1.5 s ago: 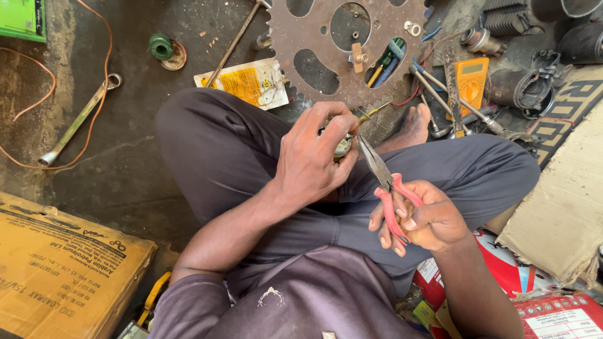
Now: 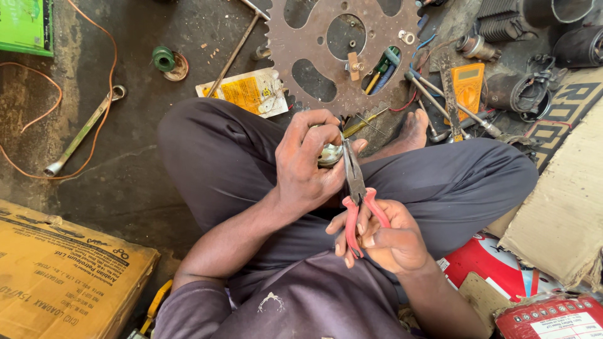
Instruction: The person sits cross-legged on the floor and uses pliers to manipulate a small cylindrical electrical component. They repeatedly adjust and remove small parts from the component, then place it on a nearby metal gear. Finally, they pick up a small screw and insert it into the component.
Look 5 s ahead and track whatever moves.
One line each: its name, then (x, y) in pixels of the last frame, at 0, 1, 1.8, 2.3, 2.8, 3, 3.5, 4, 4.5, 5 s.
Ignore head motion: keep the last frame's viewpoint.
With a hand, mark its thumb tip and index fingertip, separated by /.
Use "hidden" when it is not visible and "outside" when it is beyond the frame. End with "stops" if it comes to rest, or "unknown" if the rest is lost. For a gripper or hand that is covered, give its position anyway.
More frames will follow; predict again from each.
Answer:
right hand: (373, 242)/(364, 231) (369, 246)/(360, 236) (373, 244)/(360, 231) (370, 250)/(356, 235) (368, 249)/(358, 236) (368, 246)/(358, 235) (370, 247)/(360, 237) (366, 239)/(347, 209) (368, 243)/(345, 212) (372, 251)/(366, 238)

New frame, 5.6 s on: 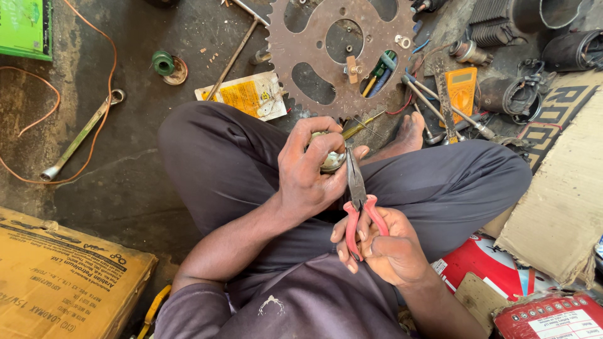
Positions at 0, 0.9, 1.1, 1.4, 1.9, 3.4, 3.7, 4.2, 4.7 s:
red-handled needle-nose pliers: (359, 199) (371, 200) (373, 201) (369, 205) (369, 205) (373, 207) stops
left hand: (364, 152)/(340, 144) (368, 157)/(348, 142) (367, 158)/(350, 143) (368, 159)/(345, 150) (369, 158)/(346, 148) (373, 162)/(348, 153) (375, 162)/(349, 153) (369, 160)/(351, 151) (376, 166)/(350, 158)
right hand: (373, 248)/(365, 236) (378, 241)/(359, 212) (384, 249)/(361, 215) (385, 256)/(365, 233) (385, 256)/(375, 242) (390, 261)/(374, 239) (393, 257)/(386, 249) (397, 261)/(385, 249) (396, 260)/(393, 254)

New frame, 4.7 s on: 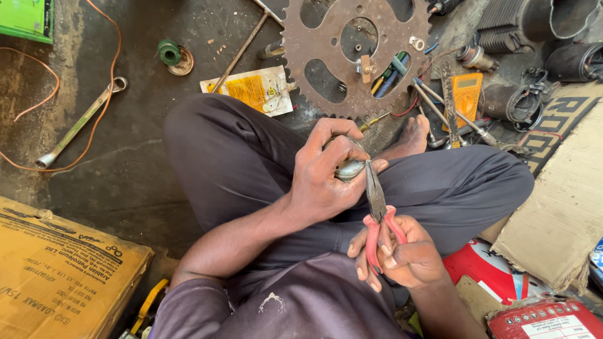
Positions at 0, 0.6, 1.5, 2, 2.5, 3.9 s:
red-handled needle-nose pliers: (379, 211) (377, 208) (410, 188) (400, 196) (348, 258) (349, 260)
left hand: (383, 168)/(358, 158) (379, 165)/(356, 156) (374, 159)/(352, 147) (374, 160)/(355, 144) (376, 179)/(367, 115) (379, 168)/(381, 185)
right hand: (396, 262)/(393, 256) (383, 250)/(381, 237) (384, 237)/(392, 227) (391, 249)/(399, 235) (371, 284)/(360, 257) (398, 186)/(405, 179)

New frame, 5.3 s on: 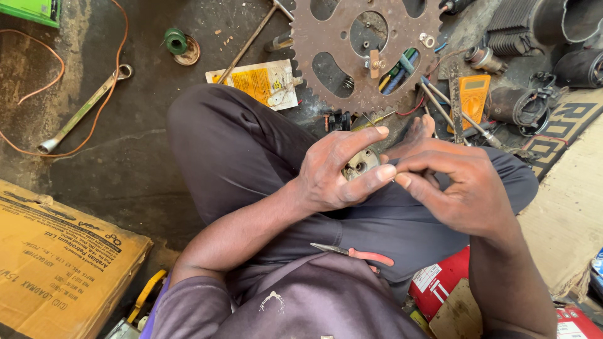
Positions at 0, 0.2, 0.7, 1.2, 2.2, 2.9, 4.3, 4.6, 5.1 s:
red-handled needle-nose pliers: (351, 253) (351, 253) (351, 253) (351, 253) (351, 253) (351, 253) (412, 221) (436, 192) (419, 185)
small cylindrical metal electrical component: (360, 166) (358, 161) (354, 157) (356, 155) (357, 142) (359, 140) (353, 154) (356, 155) (349, 154)
left hand: (390, 162)/(395, 168) (389, 161)/(388, 160) (383, 156)/(386, 152) (383, 155)/(387, 151) (380, 148)/(394, 127) (383, 149)/(393, 127) (383, 162)/(366, 106) (379, 154)/(374, 115) (370, 136)/(358, 116)
right hand: (403, 178)/(398, 164) (401, 177)/(401, 165) (391, 173)/(395, 165) (389, 168)/(399, 170) (396, 161)/(402, 160) (410, 155)/(401, 149) (427, 255)/(405, 245) (455, 208)/(436, 196) (434, 200)/(417, 189)

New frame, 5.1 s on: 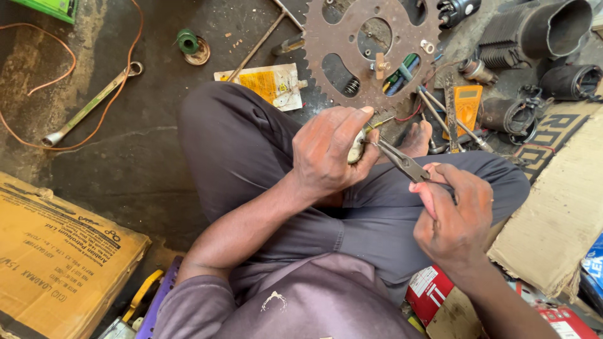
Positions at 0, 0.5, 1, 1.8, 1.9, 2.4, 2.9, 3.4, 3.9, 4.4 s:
red-handled needle-nose pliers: (421, 176) (417, 176) (412, 185) (433, 186) (434, 188) (437, 189) (448, 187) (432, 193) (451, 185) (442, 192)
small cylindrical metal electrical component: (355, 147) (354, 147) (358, 144) (363, 180) (363, 182) (364, 186) (367, 177) (353, 146) (366, 180) (365, 188)
left hand: (374, 131)/(366, 108) (374, 130)/(364, 109) (371, 123)/(367, 108) (372, 202)/(396, 180) (374, 204)/(393, 185) (374, 207)/(391, 191) (377, 191)/(393, 175) (380, 154)/(379, 139) (378, 205)/(396, 189) (377, 219)/(391, 204)
right hand: (432, 197)/(416, 185) (428, 188)/(417, 181) (431, 218)/(412, 192) (458, 202)/(448, 170) (462, 202)/(448, 172) (465, 205)/(452, 175) (464, 198)/(468, 178) (472, 223)/(445, 198) (478, 198)/(471, 178) (468, 208)/(463, 177)

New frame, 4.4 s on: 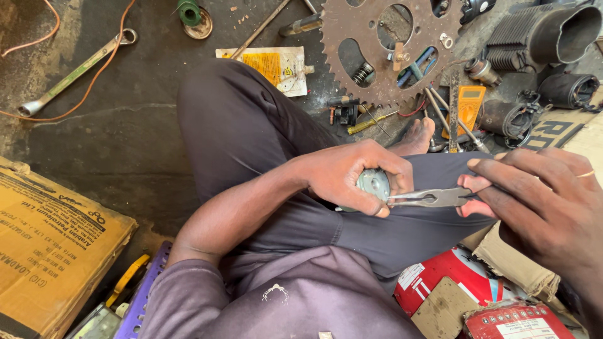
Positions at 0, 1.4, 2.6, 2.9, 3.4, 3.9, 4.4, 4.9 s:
red-handled needle-nose pliers: (458, 197) (457, 206) (458, 183) (458, 192) (353, 250) stops
small cylindrical metal electrical component: (372, 185) (370, 195) (372, 151) (372, 144) (366, 137) (378, 147) (395, 145) (395, 142)
left hand: (382, 218)/(398, 203) (375, 229)/(392, 219) (392, 156)/(402, 136) (395, 148)/(393, 115) (400, 153)/(364, 82) (408, 181)/(394, 109) (393, 138)/(391, 125) (389, 136)/(390, 120)
right hand: (473, 214)/(473, 182) (485, 211)/(468, 188) (488, 211)/(466, 189) (461, 216)/(451, 197) (371, 270)/(369, 245) (354, 155)/(379, 119) (361, 151)/(395, 118) (364, 160)/(390, 119)

